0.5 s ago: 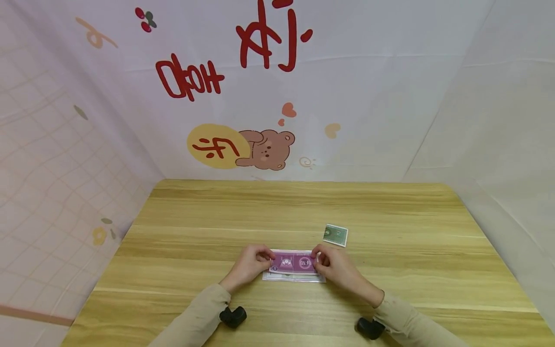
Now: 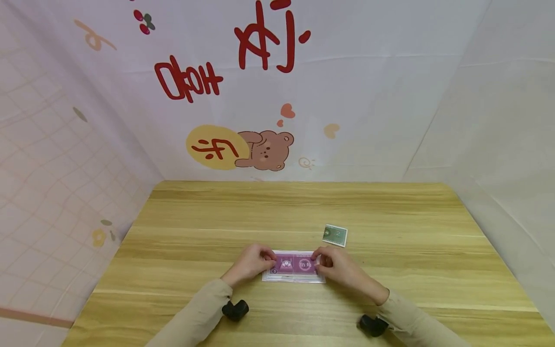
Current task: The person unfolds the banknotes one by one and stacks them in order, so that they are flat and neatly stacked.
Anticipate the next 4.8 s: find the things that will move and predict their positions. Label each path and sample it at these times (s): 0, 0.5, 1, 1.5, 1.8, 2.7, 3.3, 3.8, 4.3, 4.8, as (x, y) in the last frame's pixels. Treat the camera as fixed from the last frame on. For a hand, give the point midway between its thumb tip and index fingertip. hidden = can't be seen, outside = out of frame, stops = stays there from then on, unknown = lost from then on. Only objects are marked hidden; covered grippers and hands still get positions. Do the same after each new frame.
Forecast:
green banknote: (335, 235) (335, 235) (334, 235) (334, 235) (335, 235) (333, 235) (326, 235) (320, 235) (314, 240) (304, 251)
left hand: (276, 265) (290, 250) (311, 240) (325, 235) (329, 234) (327, 234) (319, 237) (320, 238) (303, 237) (285, 248)
right hand: (316, 265) (338, 248) (345, 241) (345, 240) (345, 241) (343, 240) (338, 240) (327, 238) (323, 238) (321, 251)

